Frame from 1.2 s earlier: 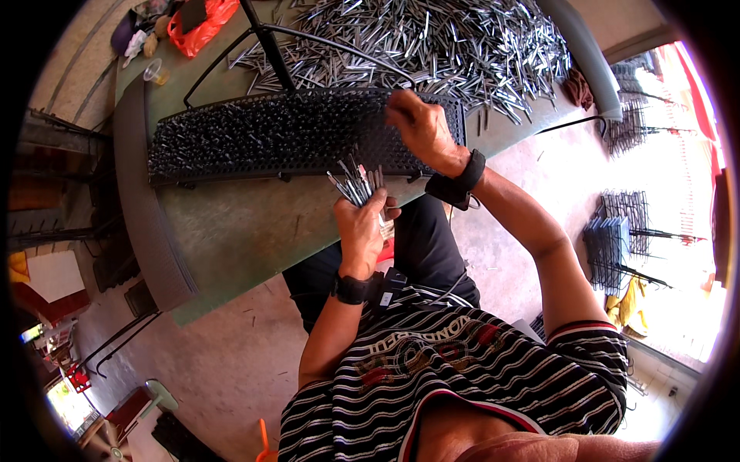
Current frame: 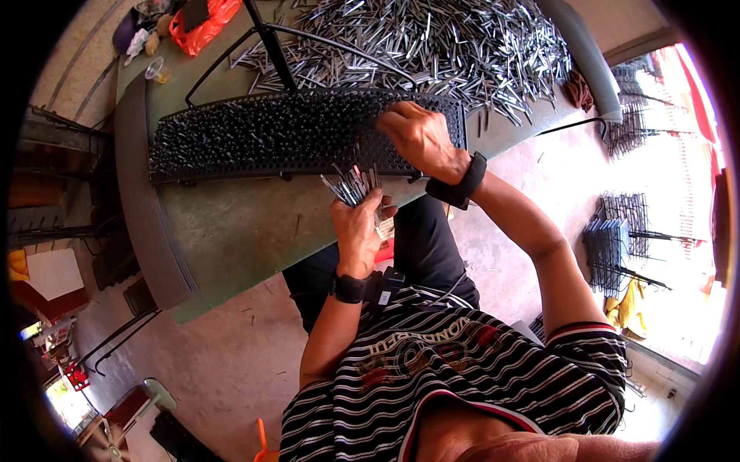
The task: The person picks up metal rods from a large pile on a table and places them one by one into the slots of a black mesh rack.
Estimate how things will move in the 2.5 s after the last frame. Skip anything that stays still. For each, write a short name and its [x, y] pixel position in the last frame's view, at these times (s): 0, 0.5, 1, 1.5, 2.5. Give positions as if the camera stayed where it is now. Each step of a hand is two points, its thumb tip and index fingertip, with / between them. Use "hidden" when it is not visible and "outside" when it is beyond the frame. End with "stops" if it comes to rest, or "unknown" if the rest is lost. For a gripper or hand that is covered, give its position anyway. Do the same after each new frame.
right hand: [383, 126]/[387, 119] [398, 115]/[399, 110] [396, 121]/[392, 114] [390, 129]/[386, 124] [379, 133]/[378, 127]

